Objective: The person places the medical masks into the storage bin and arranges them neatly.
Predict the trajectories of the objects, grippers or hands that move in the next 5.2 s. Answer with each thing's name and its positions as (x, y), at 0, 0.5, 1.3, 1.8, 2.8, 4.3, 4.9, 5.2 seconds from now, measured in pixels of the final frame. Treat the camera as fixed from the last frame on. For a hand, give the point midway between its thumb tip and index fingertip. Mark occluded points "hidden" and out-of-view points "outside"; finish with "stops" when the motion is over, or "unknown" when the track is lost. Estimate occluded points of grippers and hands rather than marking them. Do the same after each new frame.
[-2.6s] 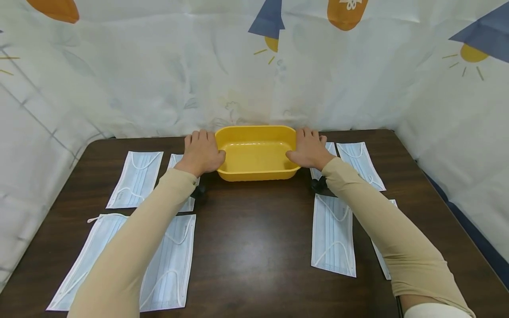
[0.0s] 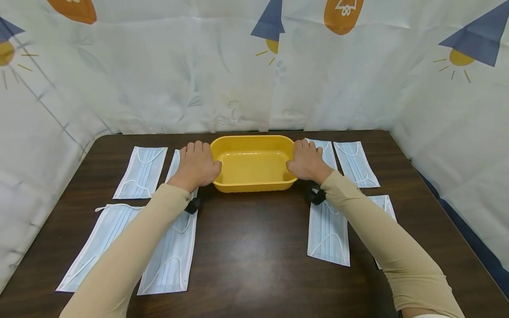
yellow plastic storage bin: (254, 163) (254, 167) (255, 175) (256, 181) stops
left hand: (201, 158) (200, 163) (200, 171) (201, 176) stops
right hand: (287, 155) (287, 160) (290, 168) (292, 173) (293, 173) (289, 166) (301, 150) (319, 143)

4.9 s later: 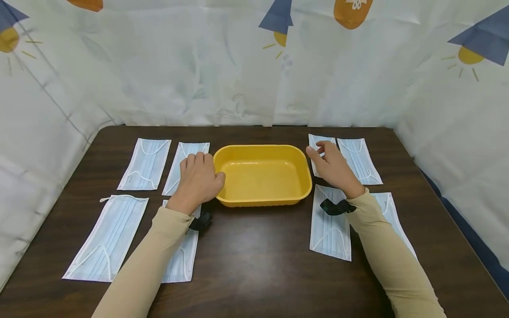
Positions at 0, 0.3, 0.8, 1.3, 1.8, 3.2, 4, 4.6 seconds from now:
right hand: (306, 146) (324, 140) (355, 134) (376, 135) (392, 142) (375, 162) (376, 169) (377, 172)

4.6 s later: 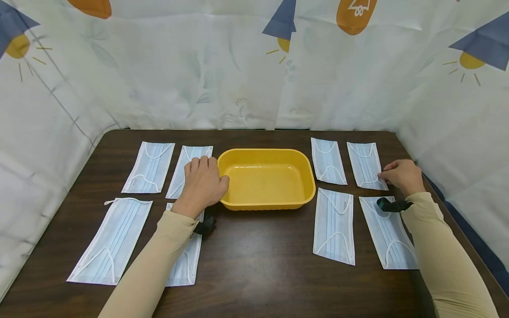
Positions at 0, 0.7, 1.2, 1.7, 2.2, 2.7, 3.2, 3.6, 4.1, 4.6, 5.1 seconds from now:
light blue medical mask: (367, 166) (366, 169) (366, 169) (364, 168) (364, 165) (365, 162) (365, 161) (365, 159) (364, 156) (358, 154) (351, 152)
right hand: (379, 176) (380, 176) (379, 175) (375, 174) (376, 170) (377, 167) (378, 165) (378, 164) (377, 161) (371, 158) (366, 155)

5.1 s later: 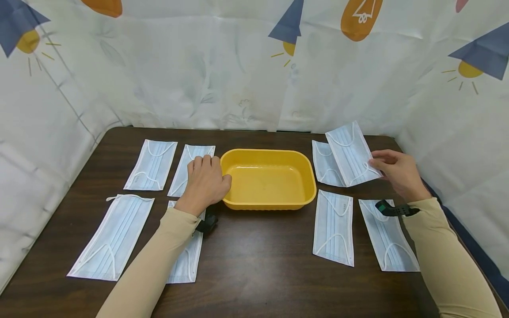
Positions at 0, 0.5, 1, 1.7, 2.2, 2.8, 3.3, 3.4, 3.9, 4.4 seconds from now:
light blue medical mask: (352, 155) (346, 153) (338, 151) (332, 149) (327, 148) (318, 148) (306, 150) (303, 151) (294, 154) (284, 159)
right hand: (366, 159) (361, 156) (353, 153) (346, 150) (341, 148) (332, 148) (319, 148) (317, 148) (307, 150) (297, 153)

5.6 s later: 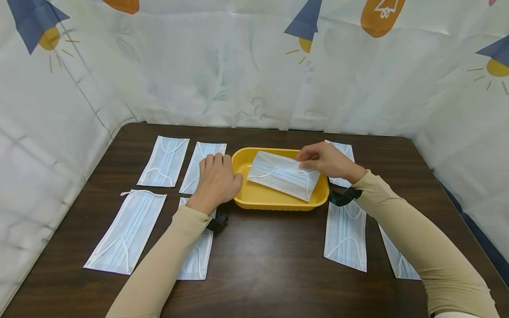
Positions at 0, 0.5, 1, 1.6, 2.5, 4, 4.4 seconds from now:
light blue medical mask: (285, 175) (284, 180) (282, 185) stops
right hand: (292, 164) (290, 168) (288, 172) (293, 165) (306, 164) (342, 174) (350, 178)

